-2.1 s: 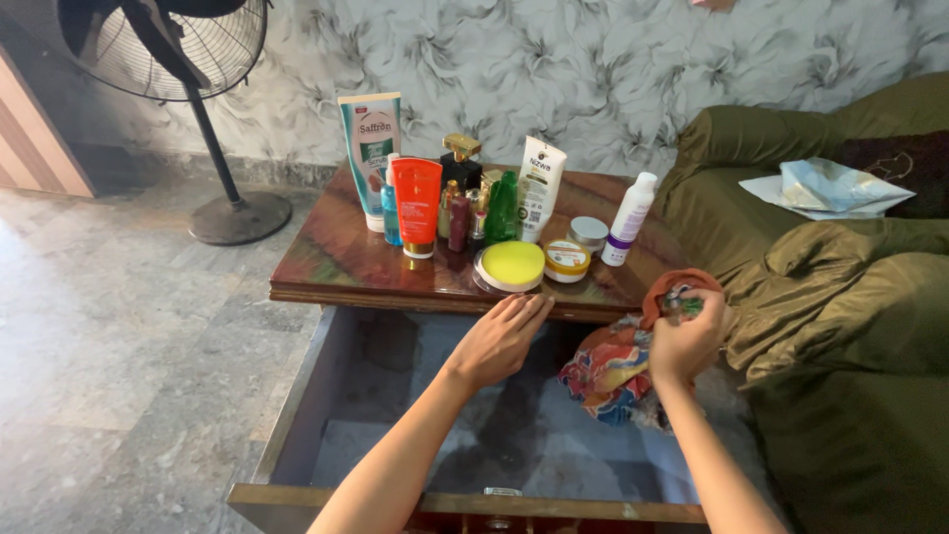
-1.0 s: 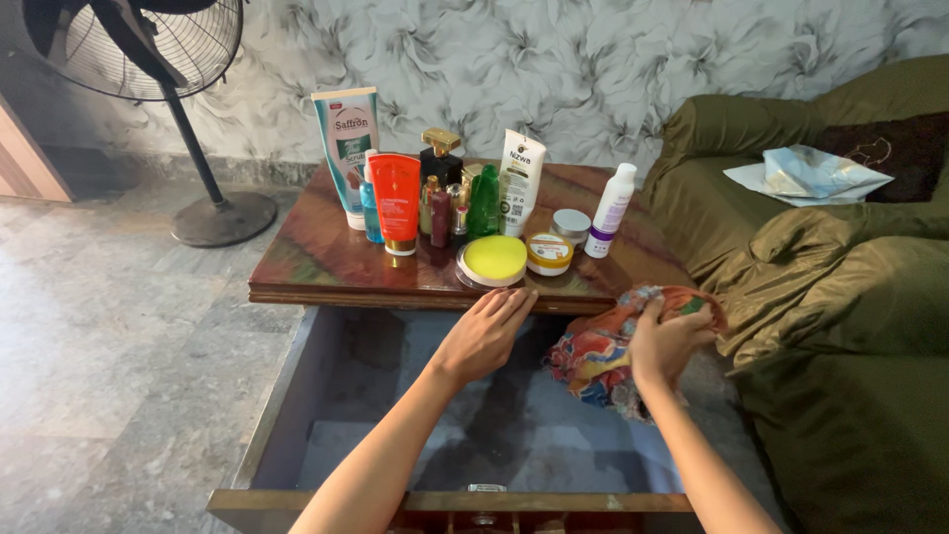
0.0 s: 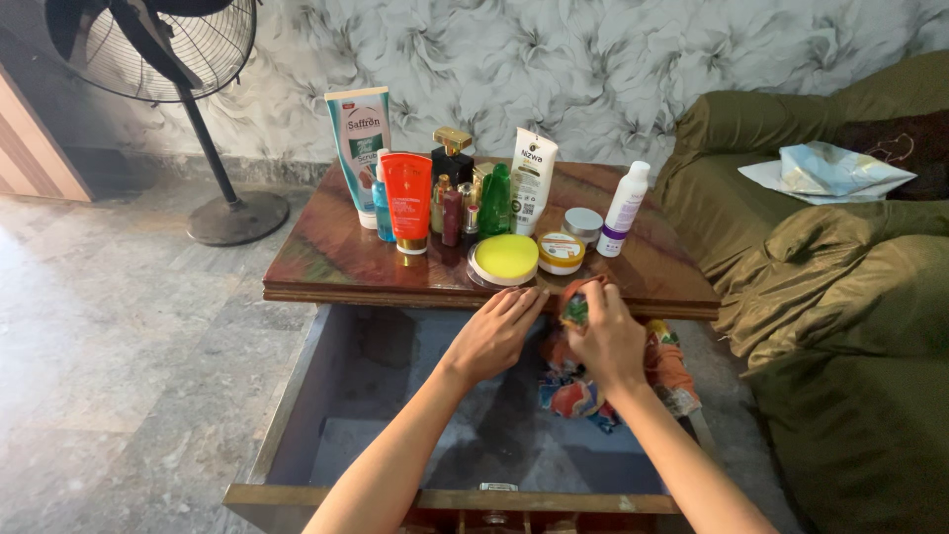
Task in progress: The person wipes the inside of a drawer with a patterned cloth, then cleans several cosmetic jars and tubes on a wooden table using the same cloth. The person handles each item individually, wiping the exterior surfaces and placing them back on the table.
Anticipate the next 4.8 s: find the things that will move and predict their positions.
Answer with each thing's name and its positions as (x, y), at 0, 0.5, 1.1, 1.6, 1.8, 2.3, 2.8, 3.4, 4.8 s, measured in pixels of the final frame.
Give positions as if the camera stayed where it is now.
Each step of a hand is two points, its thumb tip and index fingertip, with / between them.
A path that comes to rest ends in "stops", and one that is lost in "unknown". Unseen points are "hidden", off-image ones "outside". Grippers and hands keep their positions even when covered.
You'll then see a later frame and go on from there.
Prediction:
orange patterned cloth: (586, 363) (607, 369) (607, 367) (607, 363) (606, 352) (569, 363) (580, 364) (591, 355) (576, 386)
flat round yellow balm container: (506, 258) (506, 258) (506, 258) (512, 262) (527, 256) (544, 279) (537, 297) (522, 294) (552, 298)
left hand: (518, 336)/(541, 288) (519, 334)/(544, 290) (526, 299)/(529, 261) (498, 289)/(508, 260) (514, 282)/(512, 256) (543, 314)/(560, 283) (534, 295)/(549, 282) (535, 302)/(533, 282) (518, 289)/(499, 243)
right hand: (574, 312)/(586, 300) (593, 316)/(594, 292) (626, 305)/(625, 281) (628, 300)/(624, 279) (617, 294)/(627, 269) (557, 322)/(559, 288) (581, 315)/(578, 284) (608, 309)/(621, 275) (574, 308)/(565, 317)

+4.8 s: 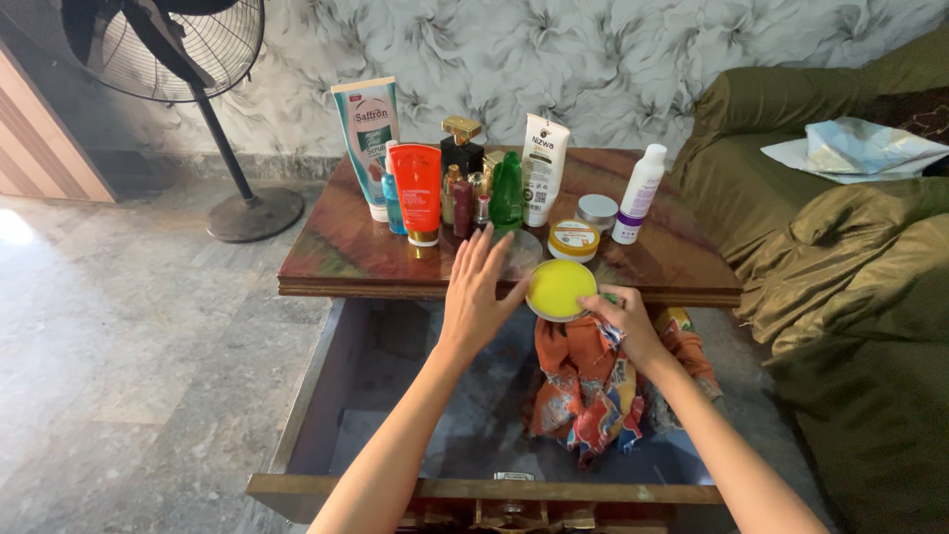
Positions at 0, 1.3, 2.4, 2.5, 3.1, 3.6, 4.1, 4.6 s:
orange patterned cloth: (589, 378) (590, 382) (590, 394) (593, 391) (591, 389) (600, 350) (584, 359) (588, 374)
flat round yellow balm container: (562, 289) (557, 288) (554, 303) (546, 299) (539, 306) (537, 282) (546, 281) (538, 303)
clear round plastic lid: (517, 254) (555, 289) (557, 303) (554, 299) (545, 307) (542, 283) (563, 281) (544, 303)
left hand: (526, 280)/(506, 234) (573, 325)/(534, 245) (575, 347)/(552, 258) (571, 337)/(540, 257) (542, 290)/(536, 281) (532, 273)/(522, 263) (548, 317)/(554, 247) (547, 323)/(566, 274)
right hand: (585, 299)/(577, 308) (605, 290)/(590, 296) (581, 304)/(561, 315) (580, 304)/(573, 311) (563, 320)/(560, 329) (603, 289)/(628, 265) (575, 305)/(567, 252) (568, 320)/(560, 288)

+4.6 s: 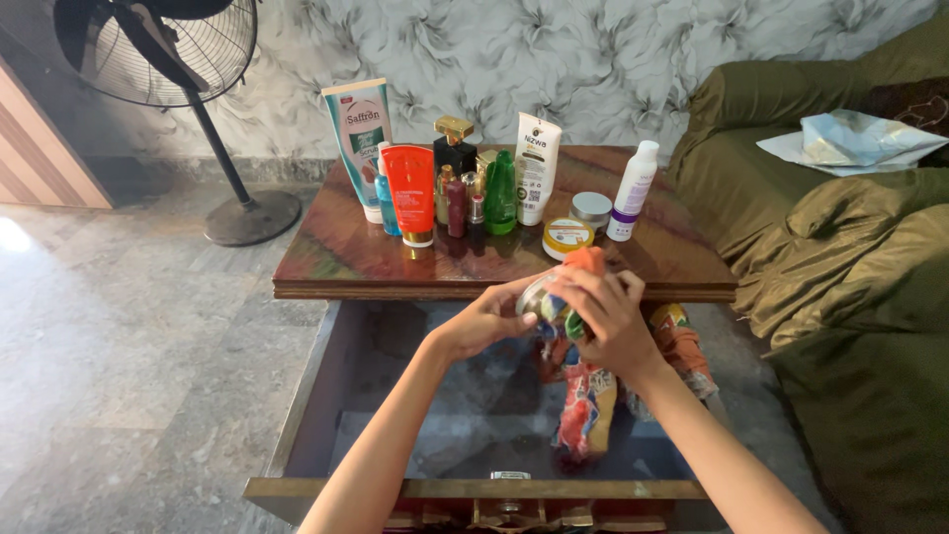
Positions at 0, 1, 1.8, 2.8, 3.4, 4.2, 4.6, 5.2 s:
orange patterned cloth: (584, 371) (595, 339) (588, 363) (567, 350) (556, 355) (566, 368) stops
flat round yellow balm container: (534, 301) (529, 275) (549, 290) (521, 281) (521, 272) (522, 268) (509, 261) (502, 255)
clear round plastic lid: (534, 300) (529, 275) (549, 290) (521, 281) (523, 272) (522, 268) (509, 261) (502, 255)
left hand: (543, 321)/(562, 272) (531, 292)/(528, 267) (557, 315)/(549, 285) (539, 300)/(536, 267) (528, 273)/(548, 260) (511, 288)/(517, 249) (506, 266)/(485, 225) (531, 280)/(486, 224)
right hand: (564, 317)/(555, 285) (613, 285)/(621, 263) (575, 293)/(589, 268) (545, 328)/(554, 277) (547, 319)/(552, 261) (545, 317)/(557, 267) (546, 332)/(544, 299) (550, 326)/(550, 292)

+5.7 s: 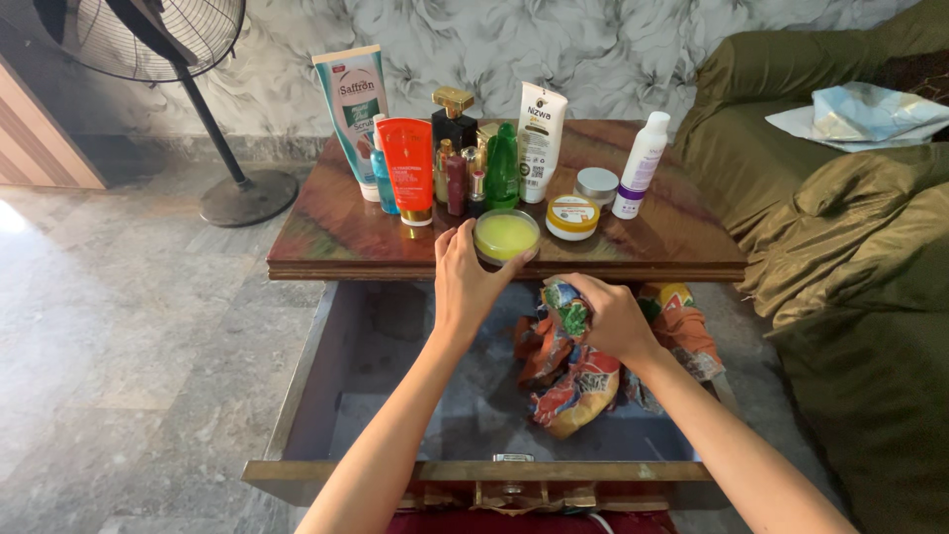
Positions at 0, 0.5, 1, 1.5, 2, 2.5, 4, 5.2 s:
orange patterned cloth: (571, 356) (573, 357) (577, 360) (590, 328) (580, 335) (581, 339) (578, 344) (588, 344)
white cream jar with orange-yellow lid: (572, 217) (572, 217) (583, 223) (580, 238) (558, 250) (556, 254) (554, 271) (573, 279)
left hand: (528, 257)/(472, 219) (543, 241)/(518, 195) (582, 255)/(582, 213) (561, 266)/(572, 221) (531, 248)/(553, 239) (545, 267)/(553, 222) (565, 288)/(565, 266) (558, 274)/(574, 244)
right hand: (555, 313)/(557, 276) (554, 319)/(547, 286) (559, 317)/(562, 293) (586, 275)/(603, 255) (581, 286)/(588, 241) (579, 290)/(577, 256) (579, 298)/(577, 262) (589, 285)/(625, 234)

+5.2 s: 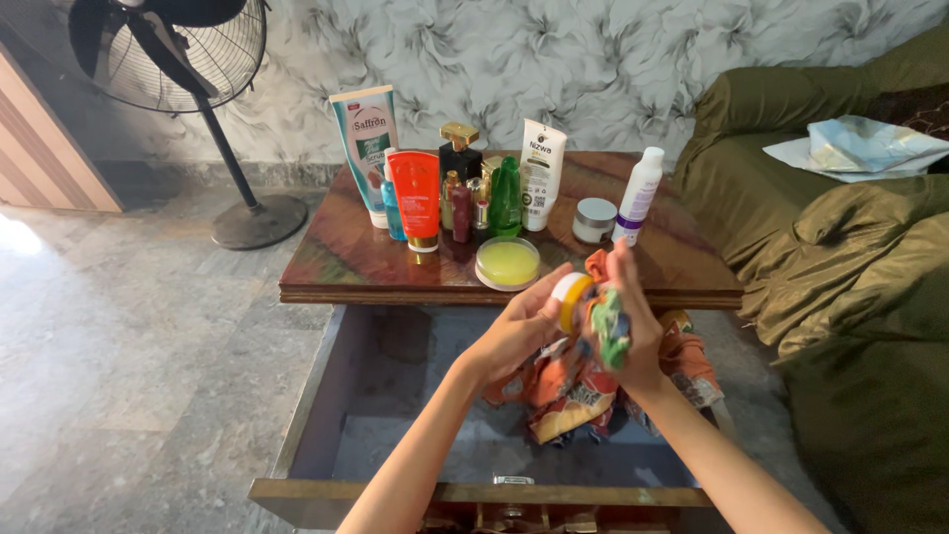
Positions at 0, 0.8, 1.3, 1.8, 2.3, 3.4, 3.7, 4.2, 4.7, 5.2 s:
orange patterned cloth: (586, 363) (563, 378) (569, 381) (573, 371) (587, 370) (588, 374) (584, 375) (585, 369) (603, 362) (575, 364)
white cream jar with orange-yellow lid: (572, 301) (561, 287) (558, 289) (548, 285) (505, 254) (511, 243) stops
small glass jar with silver lid: (595, 220) (595, 220) (595, 220) (595, 220) (595, 220) (595, 220) (595, 220) (597, 219) (603, 237) (529, 303)
left hand: (557, 296)/(573, 267) (543, 294)/(568, 276) (541, 292)/(567, 274) (559, 314)/(546, 253) (526, 263)/(487, 234) (579, 247)/(581, 214) (615, 229)/(593, 176) (602, 234)/(585, 204) (619, 251)/(580, 229) (552, 333)/(541, 273)
right hand: (587, 306)/(620, 259) (561, 329)/(549, 297) (559, 327)/(550, 285) (559, 323)/(578, 257) (599, 305)/(593, 260) (596, 308)/(593, 289) (595, 310)/(593, 288) (603, 306)/(605, 281) (616, 285)/(654, 265) (564, 330)/(581, 311)

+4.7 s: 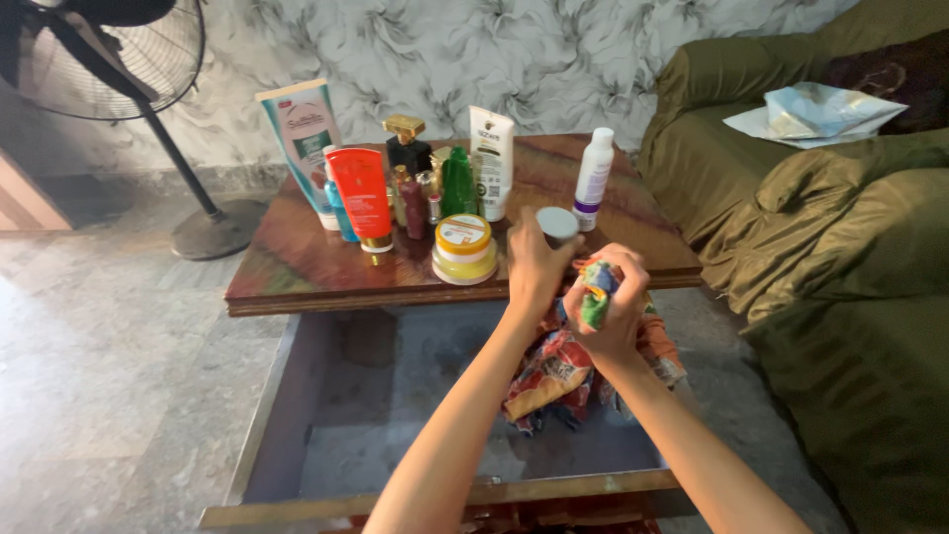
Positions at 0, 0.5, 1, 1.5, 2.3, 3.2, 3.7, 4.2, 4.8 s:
orange patterned cloth: (564, 359) (536, 363) (518, 372) (520, 380) (540, 368) (531, 364) (515, 373) (526, 374) (536, 381)
small glass jar with silver lid: (556, 228) (474, 306) (466, 317) (466, 319) (494, 313) (491, 316) (480, 317) (491, 311) (506, 302)
left hand: (581, 241)/(540, 220) (510, 332)/(495, 271) (497, 328)/(491, 266) (493, 327)/(491, 267) (502, 346)/(506, 278) (514, 339)/(496, 278) (492, 346)/(495, 278) (497, 332)/(503, 281) (504, 341)/(504, 260)
right hand: (573, 277)/(610, 254) (524, 328)/(537, 308) (492, 348)/(493, 292) (500, 353)/(496, 305) (531, 303)/(547, 289) (526, 313)/(521, 283) (508, 336)/(485, 317) (519, 309)/(523, 280) (523, 341)/(537, 295)

